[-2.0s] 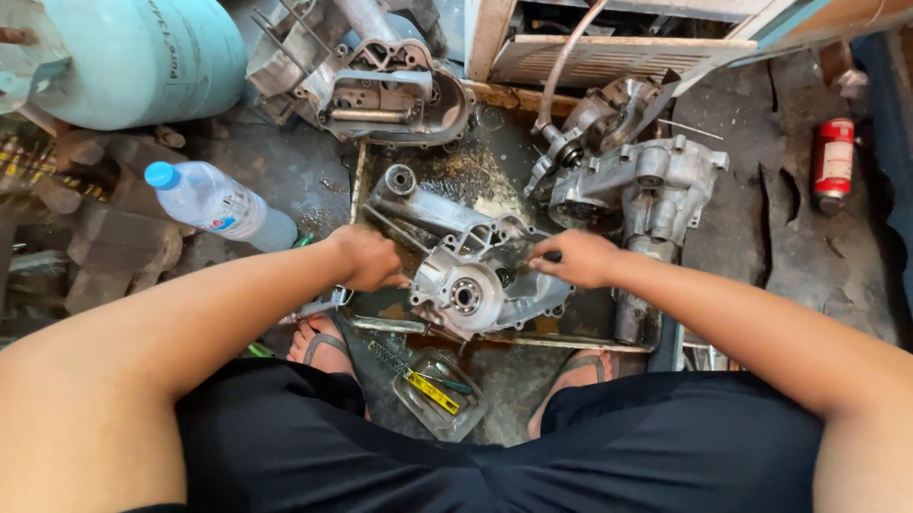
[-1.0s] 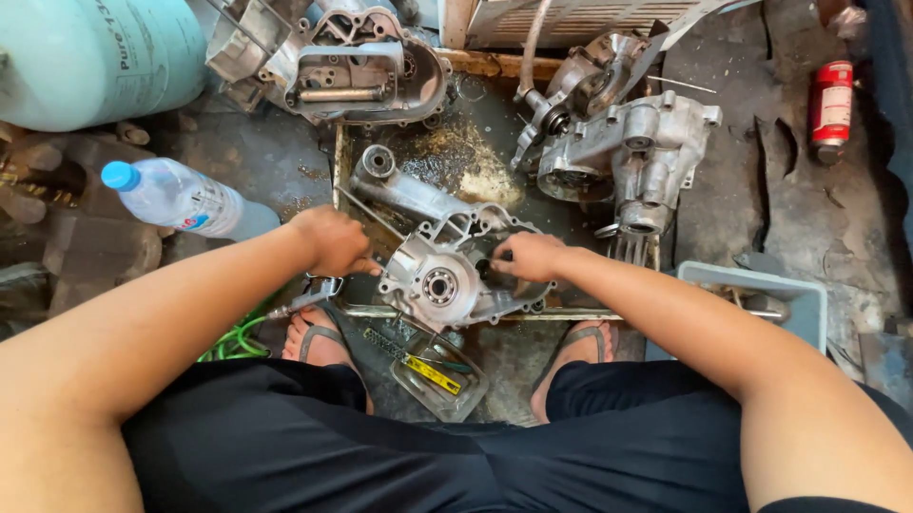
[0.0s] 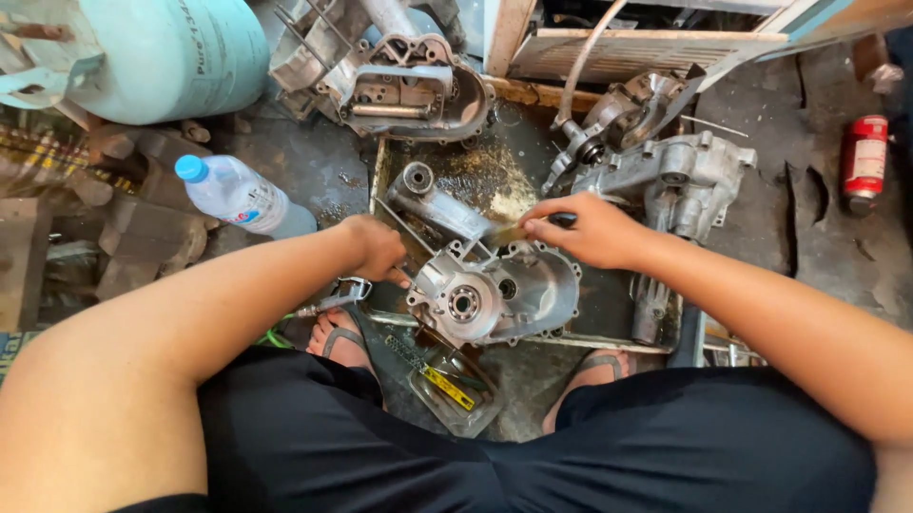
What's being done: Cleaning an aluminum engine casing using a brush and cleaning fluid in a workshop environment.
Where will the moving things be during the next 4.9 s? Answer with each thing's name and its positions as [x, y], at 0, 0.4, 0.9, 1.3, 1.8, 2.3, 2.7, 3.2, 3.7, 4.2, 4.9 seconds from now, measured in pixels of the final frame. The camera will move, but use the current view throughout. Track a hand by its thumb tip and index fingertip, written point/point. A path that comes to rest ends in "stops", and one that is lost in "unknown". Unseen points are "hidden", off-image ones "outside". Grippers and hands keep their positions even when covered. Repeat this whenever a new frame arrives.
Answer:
cleaning brush with black and yellow handle: [525, 228] [488, 269] [467, 260] [478, 252] [477, 251] [480, 255] [478, 263] [485, 247] [483, 261] [480, 257] [530, 213]
right hand: [528, 225]/[520, 225] [498, 282]/[511, 276] [475, 282]/[489, 274] [469, 266]/[480, 262] [479, 259]/[473, 256] [475, 259]/[480, 256] [475, 272]/[476, 269] [482, 260]/[484, 256] [478, 274]/[478, 273] [471, 268]/[479, 267] [523, 210]/[529, 219]

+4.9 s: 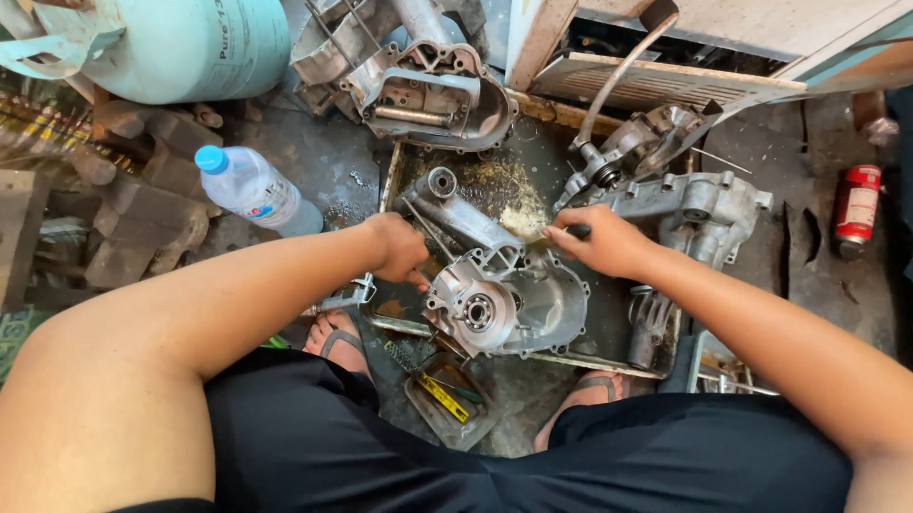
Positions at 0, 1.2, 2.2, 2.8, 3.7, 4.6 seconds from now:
aluminum engine casing half with bearing: [492, 276] [491, 278] [491, 277] [493, 272] [494, 275] [507, 259]
cleaning brush with black and yellow handle: [553, 237] [553, 236] [537, 249] [551, 243] [542, 233] [554, 230]
left hand: [423, 288]/[396, 275] [421, 293]/[396, 278] [423, 292]/[394, 277] [428, 284]/[403, 266] [426, 288]/[399, 273] [447, 263]/[425, 244]
right hand: [547, 233]/[551, 242] [548, 232]/[557, 236] [535, 252]/[541, 255] [544, 245]/[557, 248] [542, 219]/[542, 238] [545, 223]/[548, 232]

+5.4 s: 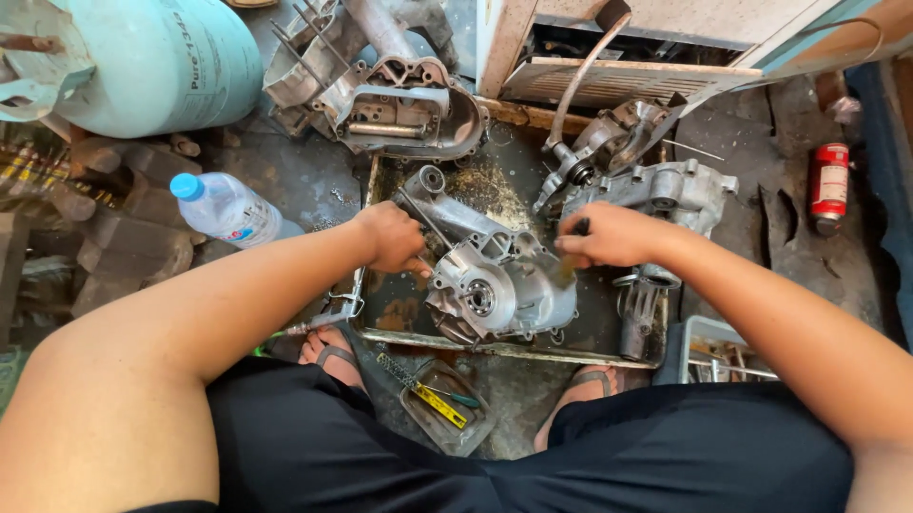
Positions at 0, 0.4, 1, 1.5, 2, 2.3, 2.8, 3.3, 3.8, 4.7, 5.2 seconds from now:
aluminum engine casing half with bearing: [491, 266] [482, 272] [486, 266] [515, 251] [502, 257] [481, 285] [476, 290] [465, 280] [470, 275] [485, 281] [492, 272]
cleaning brush with black and yellow handle: [571, 251] [545, 294] [560, 266] [580, 268] [566, 245] [560, 239] [459, 161] [402, 101] [422, 103] [552, 148] [624, 130]
short steel tube: [385, 130] [385, 130] [385, 130] [385, 130] [385, 130] [385, 130] [385, 130] [378, 130] [391, 136] [505, 195] [522, 207]
left hand: [425, 277]/[401, 260] [419, 284]/[393, 269] [426, 268]/[402, 252] [464, 223]/[446, 204] [444, 267]/[419, 245] [408, 307]/[382, 290] [390, 305]/[375, 293] [390, 292]/[384, 286] [396, 283]/[389, 276] [411, 285]/[392, 272] [431, 279]/[395, 263]
right hand: [557, 246]/[561, 259] [544, 303]/[541, 300] [553, 268]/[557, 267] [574, 270]/[576, 274] [551, 270]/[561, 245] [537, 291]/[547, 255] [455, 213]/[453, 191] [401, 156]/[396, 131] [418, 161]/[412, 137] [512, 191]/[531, 176] [561, 169]/[609, 160]

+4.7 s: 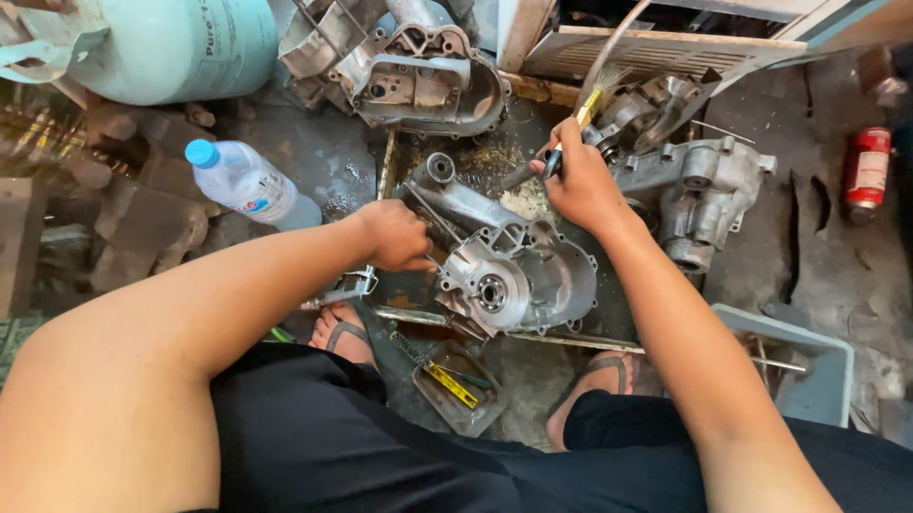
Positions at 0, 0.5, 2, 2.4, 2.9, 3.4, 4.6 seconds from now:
aluminum engine casing half with bearing: [502, 262] [510, 252] [503, 256] [514, 236] stops
cleaning brush with black and yellow handle: [579, 121] [668, 95] [567, 183] [588, 139] [612, 272] [584, 292] hidden
short steel tube: [528, 171] [552, 178] [551, 223] [566, 187] [579, 296] [555, 302] [486, 316]
left hand: [427, 265]/[407, 251] [447, 258]/[411, 241] [427, 289]/[406, 285] [449, 273]/[422, 272] [446, 253]/[419, 251] stops
right hand: [535, 167]/[556, 151] [595, 139]/[649, 128] [561, 241]/[554, 209] [571, 202]/[567, 175] [563, 288]/[585, 292] [548, 304]/[572, 295] [479, 325]/[500, 324]

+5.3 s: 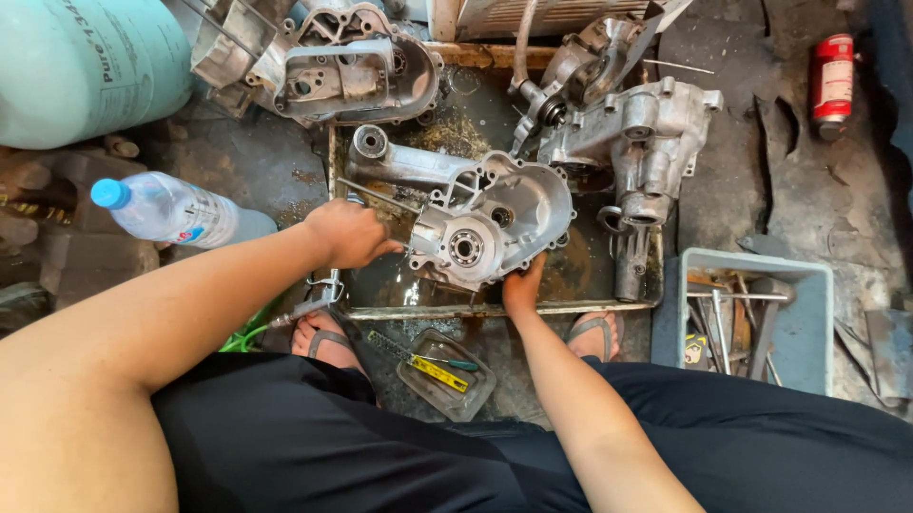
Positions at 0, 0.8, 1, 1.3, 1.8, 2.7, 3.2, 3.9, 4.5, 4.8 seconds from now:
cleaning brush with black and yellow handle: hidden hidden hidden hidden [562, 276] [520, 200] [514, 205] [516, 208] [517, 209] [517, 216]
left hand: [394, 252]/[369, 249] [395, 243]/[374, 237] [395, 244]/[384, 231] [388, 251]/[383, 231] [395, 237]/[397, 227] [390, 233]/[394, 223] [404, 236]/[398, 228] [402, 238]/[394, 235] [404, 249]/[395, 230] [406, 259]/[392, 233]
right hand: [515, 268]/[535, 247] [497, 253]/[522, 236] [494, 252]/[521, 239] [496, 256]/[522, 250] [534, 290]/[546, 272] [517, 211]/[525, 216] [512, 213]/[518, 213] [514, 212]/[517, 207] [515, 217]/[517, 215] [526, 226]/[521, 219]

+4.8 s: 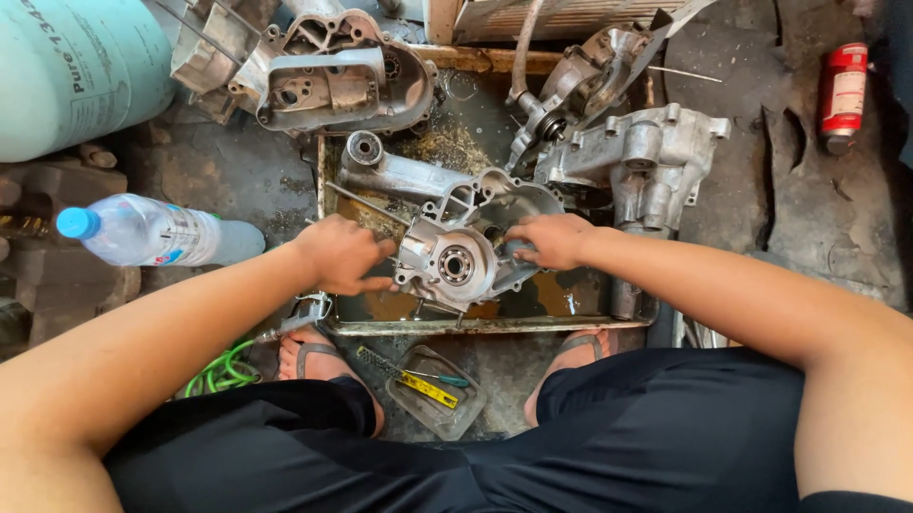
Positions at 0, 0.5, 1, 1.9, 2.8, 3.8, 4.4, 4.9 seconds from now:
aluminum engine casing half with bearing: [465, 229] [467, 231] [465, 227] [465, 232] [459, 247] [452, 233] [447, 232] [436, 231]
cleaning brush with black and yellow handle: [506, 241] [502, 239] [493, 205] [502, 228] [516, 236] [501, 212] [381, 132] [379, 111]
left hand: [388, 289]/[376, 258] [373, 281]/[388, 249] [381, 264]/[385, 254] [368, 268]/[374, 244] [382, 308]/[381, 271] [382, 284]/[375, 243] [350, 247]/[327, 237] [329, 234]/[311, 223]
right hand: [515, 252]/[511, 243] [517, 260]/[502, 243] [502, 227]/[505, 225] [500, 231]/[507, 230] [517, 256]/[523, 248] [499, 217]/[498, 214] [385, 123]/[386, 125] [384, 103]/[380, 111]

